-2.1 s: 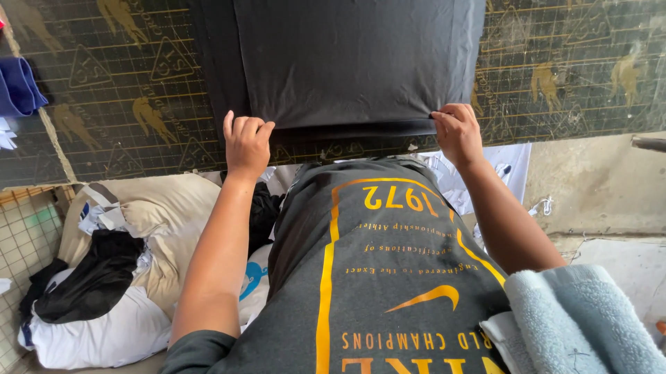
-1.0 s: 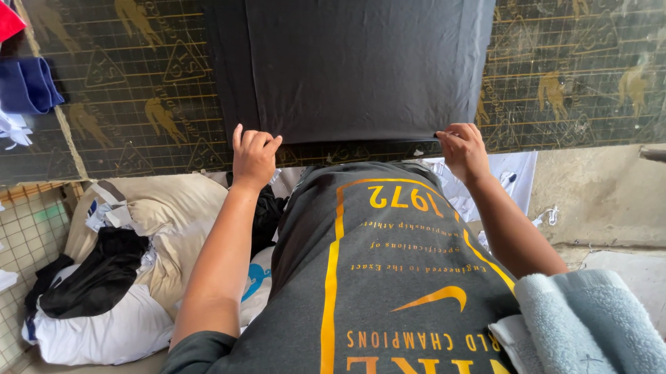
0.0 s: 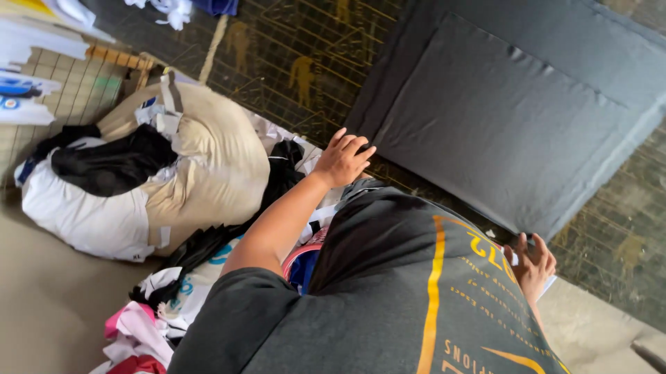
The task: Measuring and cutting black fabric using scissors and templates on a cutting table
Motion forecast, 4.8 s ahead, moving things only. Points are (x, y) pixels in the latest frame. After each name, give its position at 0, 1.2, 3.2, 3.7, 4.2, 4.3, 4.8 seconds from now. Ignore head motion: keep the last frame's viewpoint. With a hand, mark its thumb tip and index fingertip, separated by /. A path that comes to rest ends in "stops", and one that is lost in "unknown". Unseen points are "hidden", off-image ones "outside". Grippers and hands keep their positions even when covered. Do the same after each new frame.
white template strip: hidden hidden (321, 214) (323, 213) (337, 194) (345, 203) (372, 268)
left hand: (367, 160)/(373, 148) (394, 164)/(397, 131) (348, 205)/(342, 206) (345, 205)/(334, 205) (339, 189)/(335, 191) (350, 198)/(344, 199) (386, 264)/(382, 254)
right hand: (507, 244)/(522, 232) (433, 344)/(435, 332) unknown

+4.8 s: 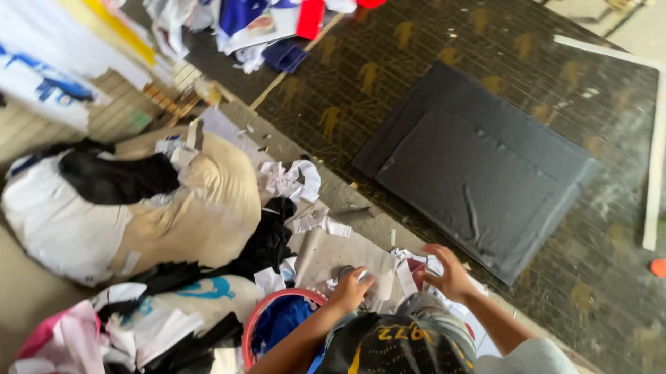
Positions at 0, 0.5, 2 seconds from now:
white template strip: (362, 276) (466, 254) (475, 194)
left hand: (375, 277)/(370, 273) (444, 231)/(444, 231) unknown
right hand: (422, 273)/(423, 249) (479, 272)/(477, 265) unknown

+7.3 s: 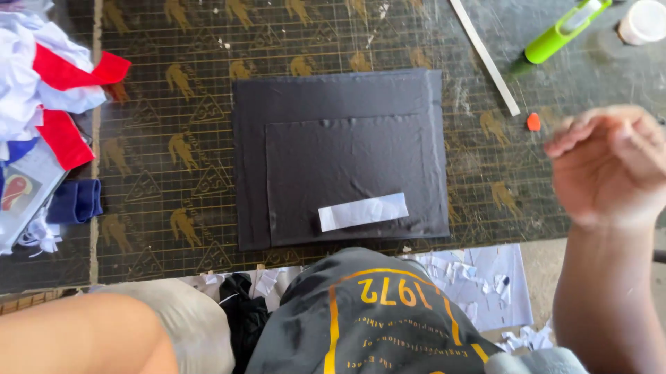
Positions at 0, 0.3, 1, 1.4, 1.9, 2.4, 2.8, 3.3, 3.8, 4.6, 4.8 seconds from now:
white template strip: (362, 212) (362, 212) (362, 210) (363, 209) (363, 207) (363, 205) (360, 190) (376, 204) (384, 204) (392, 200) (392, 203)
large silver scissors: hidden (621, 135) (621, 135) (621, 135) (621, 135) (621, 135) (621, 135) hidden hidden (595, 143) (573, 154)
left hand: outside/(4, 267) (289, 190)/(289, 188) (329, 219)/(317, 214) (328, 217)/(321, 213) (322, 210)/(319, 205) (320, 209)/(321, 205) (319, 199)/(320, 190) (333, 211)/(334, 203) (335, 215)/(336, 207) (363, 225)/(358, 215) (364, 223)/(359, 216)
right hand: (612, 128)/(594, 126) (444, 191)/(445, 190) (397, 208)/(406, 200) (399, 205)/(403, 203) (400, 205)/(405, 203) (402, 202)/(402, 201) (402, 189)/(403, 188) (414, 208)/(414, 205) (485, 194)/(488, 194) (525, 164)/(557, 162) (537, 176)/(550, 160)

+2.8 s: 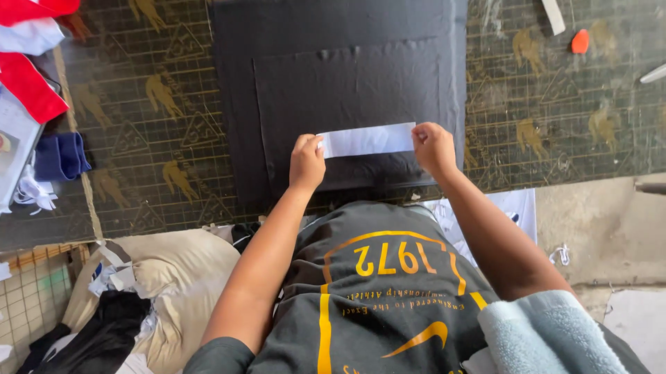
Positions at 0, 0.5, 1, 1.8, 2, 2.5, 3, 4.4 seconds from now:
white template strip: (366, 140) (383, 157) (387, 158) (391, 157) (391, 159) (388, 161) (390, 168) (390, 168)
large silver scissors: (656, 73) hidden hidden (659, 72) (626, 88) (576, 137) (548, 160) (447, 218)
left hand: (321, 149)/(321, 139) (337, 162)/(338, 154) (339, 167)/(339, 158) (370, 177)/(364, 166) (371, 174)/(366, 168) (366, 177)/(364, 169) (402, 185)/(408, 169) (418, 202)/(417, 177)
right hand: (414, 135)/(416, 133) (427, 155)/(427, 152) (509, 138)/(513, 138) (564, 101)/(602, 96) (576, 116)/(595, 96) (609, 158)/(596, 136) (565, 197)/(557, 184) (429, 245)/(436, 248)

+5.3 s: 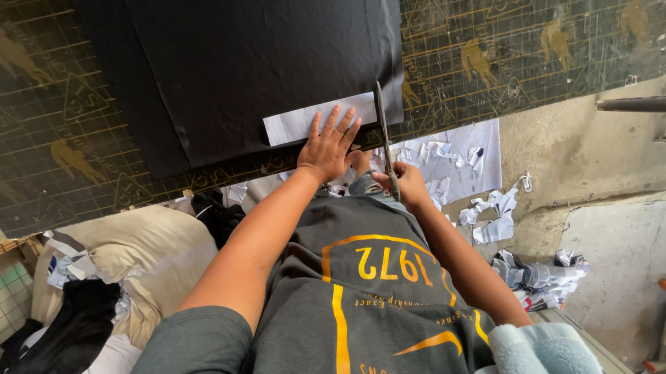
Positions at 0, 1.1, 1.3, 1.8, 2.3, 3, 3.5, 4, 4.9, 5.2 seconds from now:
large silver scissors: (386, 145) (379, 93) (375, 70) (373, 42) (370, 9) outside outside outside (343, 219) (304, 208)
narrow black fabric offcut: hidden hidden hidden hidden hidden outside outside outside (419, 182) (419, 182)
left hand: (362, 153)/(360, 120) (364, 152)/(357, 117) (363, 152)/(358, 118) (364, 151)/(358, 117) (363, 152)/(358, 118) (364, 154)/(357, 120) (363, 153)/(356, 120) (364, 153)/(357, 118) (256, 169)/(252, 162) (257, 166)/(252, 156)
right hand: (371, 175)/(385, 179) (363, 129)/(378, 134) (361, 111)/(374, 117) (358, 85)/(375, 90) (354, 53)/(372, 59) (352, 10)/(371, 16) outside outside (338, 244)/(347, 247) (298, 231)/(307, 237)

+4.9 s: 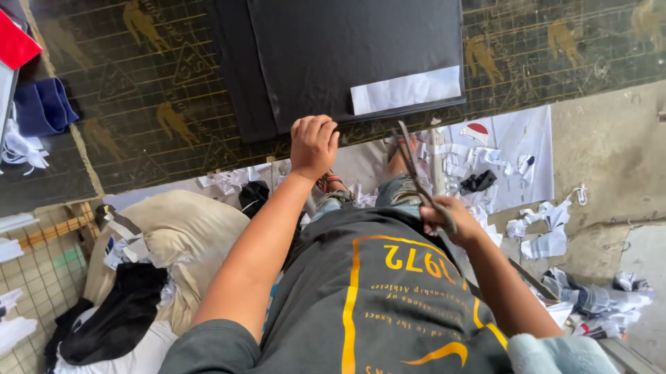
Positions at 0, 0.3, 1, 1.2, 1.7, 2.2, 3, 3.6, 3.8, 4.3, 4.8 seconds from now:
large silver scissors: (423, 185) (383, 172) (360, 138) (361, 139) (357, 119) (353, 103) (345, 64) (335, 24) (333, 21) outside outside
left hand: (341, 129)/(338, 122) (337, 131)/(334, 120) (341, 119)/(341, 118) (338, 117)/(340, 117) stops
right hand: (417, 210)/(423, 215) (376, 195)/(383, 203) (346, 162)/(358, 170) (347, 168)/(359, 171) (345, 150)/(356, 152) (338, 133)/(351, 136) (332, 90)/(343, 97) (322, 60)/(336, 63) (319, 49)/(333, 56) (313, 16)/(328, 26) outside/(323, 1)

